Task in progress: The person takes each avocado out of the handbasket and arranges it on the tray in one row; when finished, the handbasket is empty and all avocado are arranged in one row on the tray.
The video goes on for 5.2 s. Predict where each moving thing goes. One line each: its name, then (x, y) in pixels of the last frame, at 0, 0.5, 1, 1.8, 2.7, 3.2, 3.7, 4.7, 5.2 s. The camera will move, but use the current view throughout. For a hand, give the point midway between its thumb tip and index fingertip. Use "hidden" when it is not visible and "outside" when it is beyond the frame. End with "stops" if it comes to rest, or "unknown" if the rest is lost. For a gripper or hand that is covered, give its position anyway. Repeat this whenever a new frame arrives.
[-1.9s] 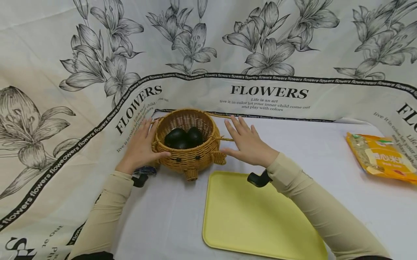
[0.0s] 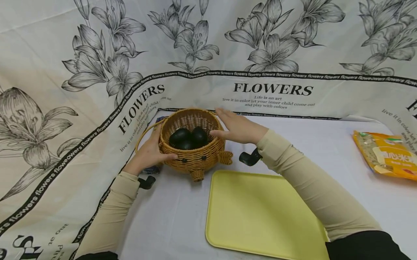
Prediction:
dark green avocado: (199, 136) (199, 136) (199, 136) (199, 136) (199, 136) (204, 140) (200, 142) (199, 122) (206, 111)
right hand: (219, 120) (202, 100) (192, 111) (196, 130) (201, 142) (202, 142) (200, 144) (198, 136) (201, 128)

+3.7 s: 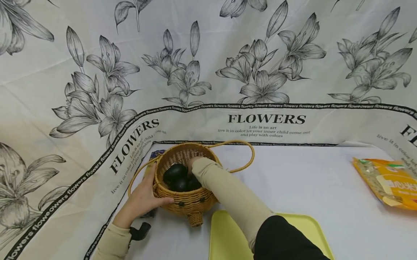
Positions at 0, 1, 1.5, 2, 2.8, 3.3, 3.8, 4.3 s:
dark green avocado: (194, 179) (189, 164) (193, 156) (220, 143) (302, 148) (332, 163) (345, 188) (346, 203)
right hand: (196, 175) (193, 168) (195, 160) (220, 142) (290, 140) (321, 151) (334, 176) (333, 191)

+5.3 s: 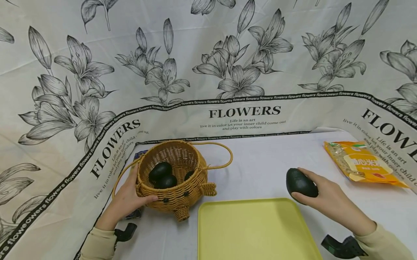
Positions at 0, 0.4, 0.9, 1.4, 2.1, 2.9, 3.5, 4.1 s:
dark green avocado: (301, 185) (301, 187) (298, 191) (294, 197) (292, 200) (288, 202) (288, 203) (290, 206)
right hand: (299, 180) (299, 183) (296, 186) (292, 192) (291, 196) (289, 197) (291, 199) (294, 192)

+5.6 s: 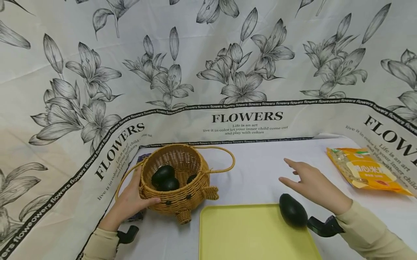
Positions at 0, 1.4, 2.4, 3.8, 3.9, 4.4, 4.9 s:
right hand: (286, 168) (256, 145) (238, 139) (200, 136) (197, 136) (191, 133) (184, 134)

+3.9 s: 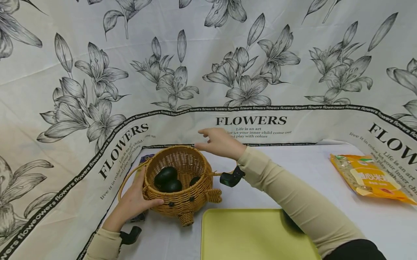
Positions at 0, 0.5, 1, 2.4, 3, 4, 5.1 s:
right hand: (202, 138) (196, 135) (189, 135) (179, 156) (176, 159) (170, 173) (168, 165)

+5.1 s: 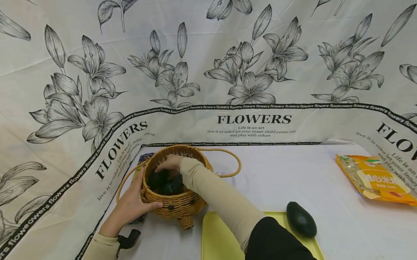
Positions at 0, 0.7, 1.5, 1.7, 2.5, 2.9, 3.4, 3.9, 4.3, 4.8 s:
dark green avocado: (160, 178) (155, 179) (156, 172) (163, 167) (204, 144) (232, 144) (246, 155) (257, 164) (262, 171) (266, 178)
right hand: (167, 165) (162, 172) (162, 166) (166, 163) (208, 143) (233, 143) (247, 154) (259, 162) (264, 170) (268, 177)

